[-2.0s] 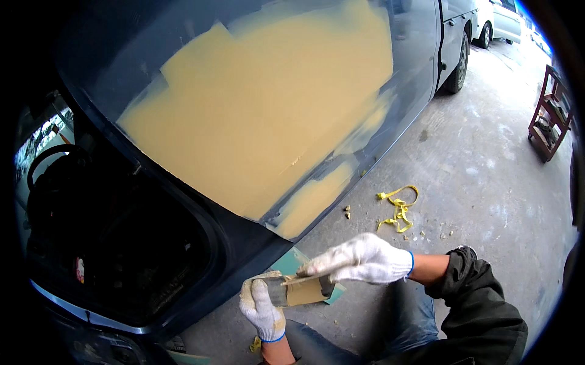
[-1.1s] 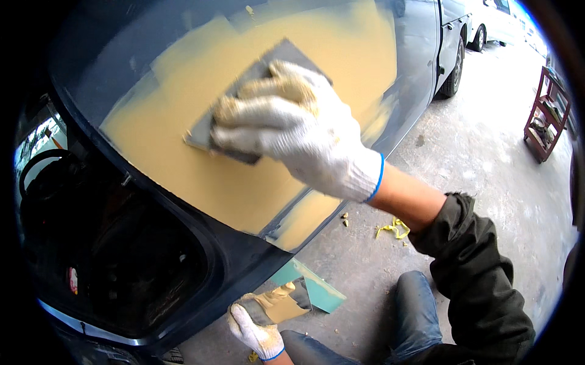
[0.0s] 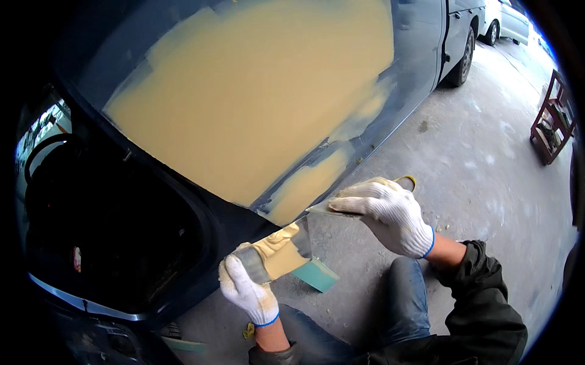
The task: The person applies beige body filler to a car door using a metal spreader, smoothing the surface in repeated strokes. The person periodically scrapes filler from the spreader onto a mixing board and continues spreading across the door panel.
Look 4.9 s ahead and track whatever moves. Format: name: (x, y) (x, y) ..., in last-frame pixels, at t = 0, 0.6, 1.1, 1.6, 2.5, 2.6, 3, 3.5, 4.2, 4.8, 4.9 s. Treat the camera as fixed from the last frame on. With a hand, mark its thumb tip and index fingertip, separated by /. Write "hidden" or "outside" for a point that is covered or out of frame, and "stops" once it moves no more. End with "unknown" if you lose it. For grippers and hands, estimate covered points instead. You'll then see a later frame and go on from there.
flat metal spreader: (338, 205) (313, 73) (277, 46) (306, 87) (351, 207) (341, 123) (251, 16) (313, 131) (365, 127) (319, 55) (330, 79)
metal mixing board with beige filler: (274, 254) (261, 260) (262, 264) (270, 261) (258, 255) (256, 258) (268, 261) (270, 263) (270, 255) (289, 256) (295, 252)
left hand: (229, 259)/(241, 249) (217, 275)/(230, 264) (218, 275)/(232, 265) (229, 270)/(240, 260) (211, 263)/(228, 251) (207, 267)/(223, 256) (221, 266)/(234, 258) (226, 267)/(239, 260) (221, 257)/(235, 250) (242, 255)/(252, 251) (247, 253)/(258, 249)
right hand: (358, 214)/(337, 206) (330, 95)/(296, 76) (290, 64)/(259, 48) (308, 116)/(281, 105) (360, 218)/(339, 213) (349, 130)/(330, 123) (260, 34)/(226, 25) (317, 159)/(295, 153) (368, 143)/(352, 133) (325, 81)/(300, 70) (335, 108)/(310, 96)

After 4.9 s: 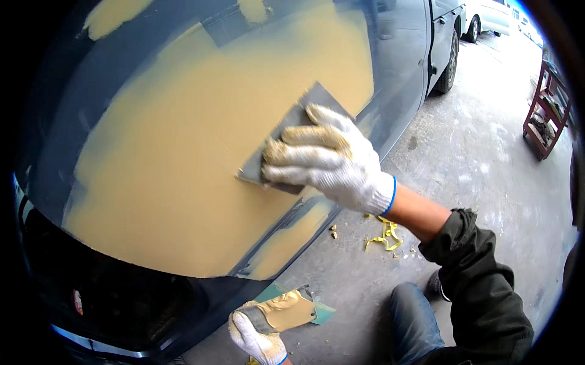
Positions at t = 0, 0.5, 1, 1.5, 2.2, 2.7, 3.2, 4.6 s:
flat metal spreader: (295, 139) (325, 234) (221, 21) (277, 157) (359, 276) (355, 271) (276, 34) (357, 269)
metal mixing board with beige filler: (280, 310) (314, 296) (274, 317) (283, 317) (313, 307) (299, 268) (282, 292) (329, 292)
left hand: (232, 315)/(243, 308) (264, 303)/(275, 297) (227, 337)/(235, 321) (240, 330)/(249, 321) (257, 312)/(269, 300) (255, 295)/(266, 284) (237, 319)/(247, 304) (274, 298)/(288, 289)
right hand: (304, 171)/(271, 167) (350, 250)/(329, 240) (269, 33)/(211, 18) (289, 191)/(259, 189) (371, 280)/(348, 278) (357, 301)/(331, 305) (289, 65)/(250, 44) (380, 272)/(354, 268)

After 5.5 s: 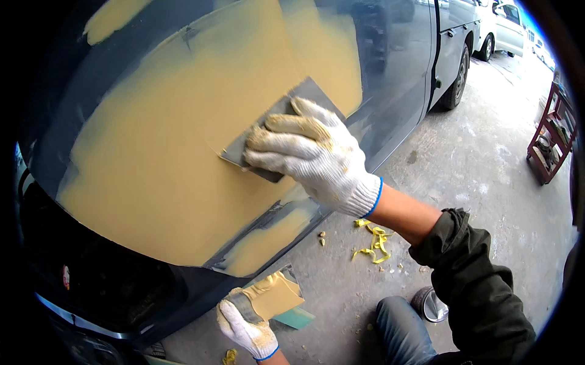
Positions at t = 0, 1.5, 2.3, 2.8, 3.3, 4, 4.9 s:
flat metal spreader: (282, 130) (198, 120) (295, 303) (234, 29) (305, 169) outside (346, 154)
metal mixing board with beige filler: (269, 296) (236, 317) (248, 314) (259, 305) (269, 302) (266, 293) (283, 288)
left hand: (222, 304)/(232, 294) (192, 324)/(204, 315) (197, 314)/(215, 304) (206, 309)/(222, 301) (221, 304)/(235, 297) (213, 297)/(228, 286) (232, 287)/(250, 282)
right hand: (285, 167)/(258, 156) (207, 152)/(171, 145) (319, 307)/(293, 300) (260, 51)/(221, 39) (307, 198)/(283, 191) outside (347, 183)/(329, 171)

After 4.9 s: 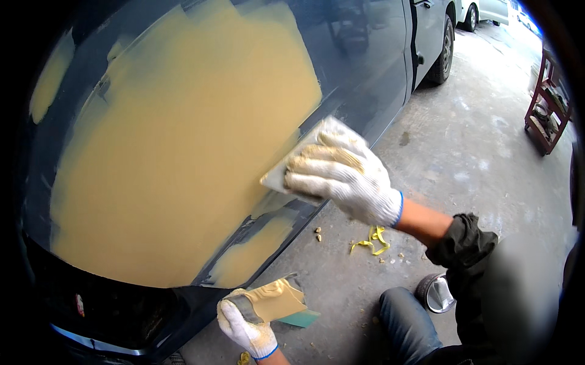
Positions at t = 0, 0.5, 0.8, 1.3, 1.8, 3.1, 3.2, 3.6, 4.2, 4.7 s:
flat metal spreader: (311, 161) (337, 236) (315, 263) (282, 61) (263, 27) (337, 251) (336, 225) outside (322, 123) (338, 266)
metal mixing board with beige filler: (270, 299) (267, 289) (270, 292) (249, 290) (252, 288) (283, 291) (265, 296) (271, 294) (278, 287) (268, 287)
left hand: (219, 303)/(237, 295) (219, 305)/(231, 291) (225, 305)/(236, 292) (208, 310)/(220, 294) (208, 306)/(221, 291) (232, 295)/(248, 287) (214, 305)/(231, 292) (219, 308)/(233, 294) (231, 296)/(243, 286) (214, 287)/(230, 277)
right hand: (316, 192)/(291, 183) (355, 246)/(336, 237) (324, 296)/(298, 294) (302, 83)/(264, 72) (282, 43)/(240, 37) (354, 263)/(324, 260) (357, 223)/(335, 226) outside (329, 151)/(302, 147) (359, 279)/(329, 274)

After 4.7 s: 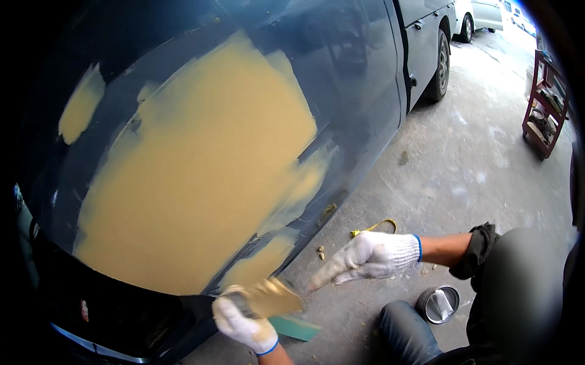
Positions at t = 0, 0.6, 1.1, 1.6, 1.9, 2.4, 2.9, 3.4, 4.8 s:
flat metal spreader: (324, 276) (234, 107) (294, 193) (312, 148) (262, 20) (312, 141) (320, 273) (322, 295) (348, 287)
metal mixing board with beige filler: (265, 299) (253, 306) (264, 303) (257, 296) (265, 295) (274, 294) (294, 301) (284, 330) (274, 307)
left hand: (217, 299)/(232, 291) (209, 317)/(221, 305) (221, 311)/(233, 304) (212, 301)/(227, 293) (219, 302)/(232, 292) (233, 296)/(241, 290) (242, 301)/(254, 296) (239, 346)/(245, 331) (250, 317)/(247, 307)
right hand: (342, 287)/(317, 284) (244, 128)/(218, 124) (297, 216)/(277, 209) (326, 157)/(303, 155) (282, 30)/(256, 17) (316, 167)/(296, 160) (341, 275)/(318, 269) (324, 282)/(322, 278) (353, 287)/(347, 281)

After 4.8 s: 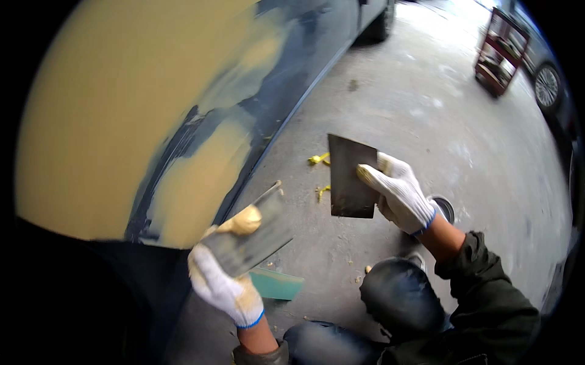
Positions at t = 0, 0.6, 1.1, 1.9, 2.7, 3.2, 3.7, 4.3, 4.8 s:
flat metal spreader: (353, 177) (328, 89) (275, 43) (291, 59) (279, 39) (293, 115) (297, 41) (280, 74) (319, 153)
metal mixing board with beige filler: (249, 232) (250, 217) (254, 232) (261, 225) (267, 216) (287, 203) (251, 215) (256, 211) (264, 206)
left hand: (214, 255)/(208, 243) (206, 241)/(212, 229) (213, 251)/(222, 241) (220, 240)/(228, 233) (228, 227)/(234, 224) (239, 207)/(249, 206) (199, 229)/(210, 221) (204, 222)/(217, 217) (211, 202)/(222, 200)
right hand: (361, 174)/(349, 170) (332, 119)/(320, 104) (273, 69)/(258, 56) (289, 85)/(275, 72) (277, 64)/(264, 51) (319, 129)/(300, 118) (300, 70)/(284, 54) (286, 100)/(267, 90) (337, 156)/(313, 151)

